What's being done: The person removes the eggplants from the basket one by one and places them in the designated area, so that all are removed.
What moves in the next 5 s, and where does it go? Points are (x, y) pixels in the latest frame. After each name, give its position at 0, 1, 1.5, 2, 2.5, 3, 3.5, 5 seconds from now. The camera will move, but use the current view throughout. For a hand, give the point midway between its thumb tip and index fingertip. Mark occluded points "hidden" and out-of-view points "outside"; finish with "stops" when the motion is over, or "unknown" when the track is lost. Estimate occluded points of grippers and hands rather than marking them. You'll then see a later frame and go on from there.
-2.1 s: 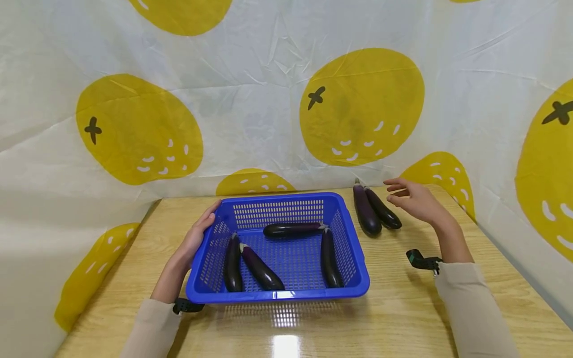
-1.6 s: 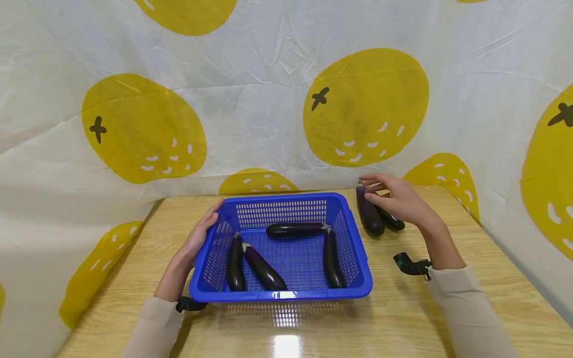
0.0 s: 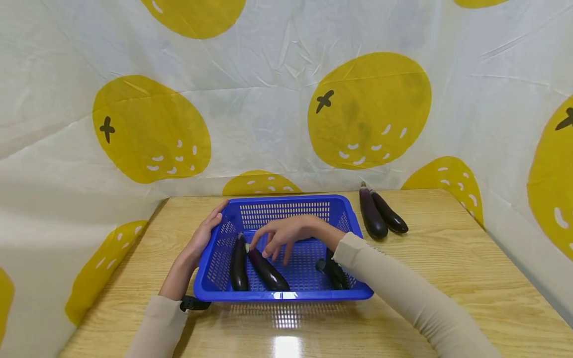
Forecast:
dark purple eggplant: (268, 271) (269, 272) (274, 267) (271, 252) (272, 238) (276, 227) (287, 216) (350, 196)
right hand: (262, 255) (265, 273) (272, 271) (268, 257) (269, 244) (274, 234) (288, 223) (360, 197)

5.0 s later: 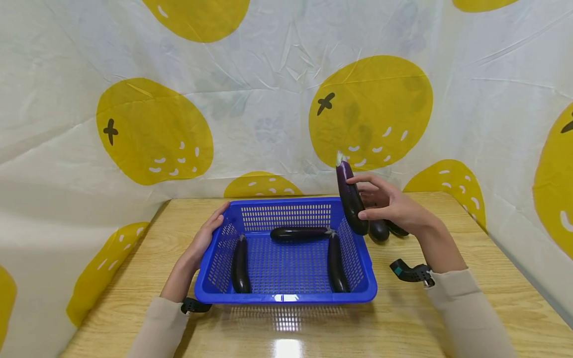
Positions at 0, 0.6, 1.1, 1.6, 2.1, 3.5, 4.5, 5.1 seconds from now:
dark purple eggplant: (350, 198) (373, 196) (384, 194) (394, 195) (401, 194) (415, 198) (410, 210) (407, 213)
right hand: (360, 198) (383, 196) (395, 194) (403, 194) (411, 194) (427, 198) (421, 209) (417, 212)

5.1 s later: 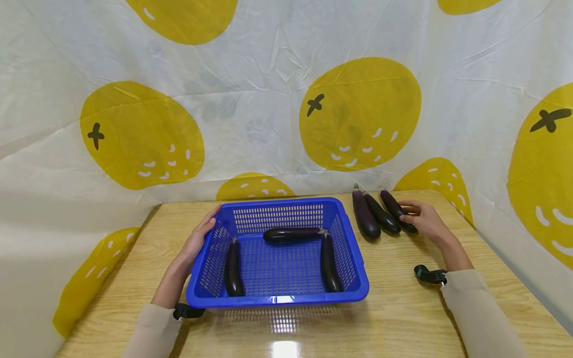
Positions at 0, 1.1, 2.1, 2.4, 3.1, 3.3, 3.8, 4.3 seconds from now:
right hand: (406, 210) (406, 213) (407, 212) (407, 212) (407, 197) (403, 195) (392, 190) (380, 189)

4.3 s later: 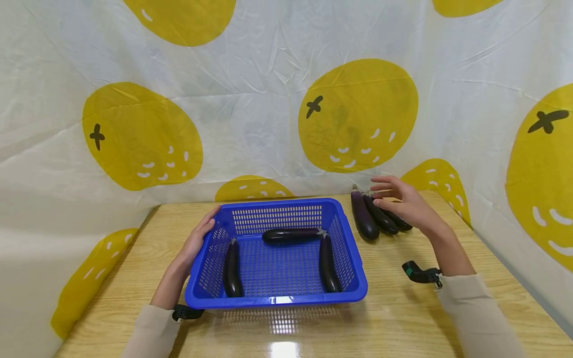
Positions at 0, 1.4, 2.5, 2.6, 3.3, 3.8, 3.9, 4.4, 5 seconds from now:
right hand: (379, 190) (291, 193) (238, 244) (238, 246) (236, 263) (234, 267) (234, 268) (235, 265) (236, 263)

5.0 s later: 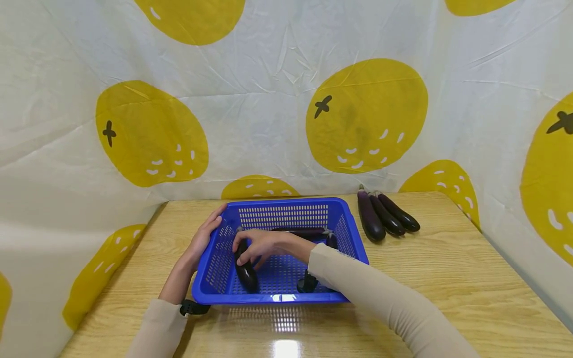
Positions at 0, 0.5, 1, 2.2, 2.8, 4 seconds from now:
dark purple eggplant: (244, 265) (247, 260) (242, 251) (240, 225) (256, 207) (316, 187)
right hand: (241, 260) (243, 260) (240, 251) (239, 224) (257, 204) (322, 190)

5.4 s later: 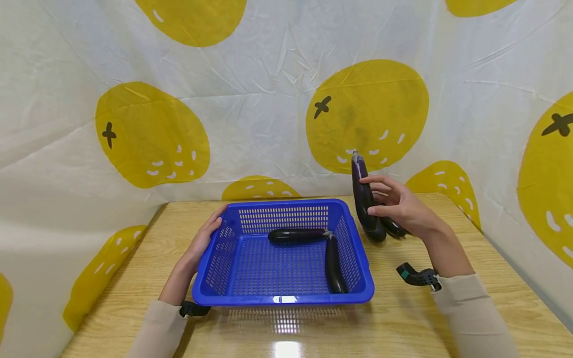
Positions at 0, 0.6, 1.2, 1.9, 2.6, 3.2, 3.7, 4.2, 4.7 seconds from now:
dark purple eggplant: (363, 194) (373, 194) (381, 190) (392, 189) (410, 188) (420, 194) (420, 204) stops
right hand: (371, 197) (381, 197) (391, 194) (401, 192) (422, 188) (429, 194) (432, 205) (431, 210) (429, 215)

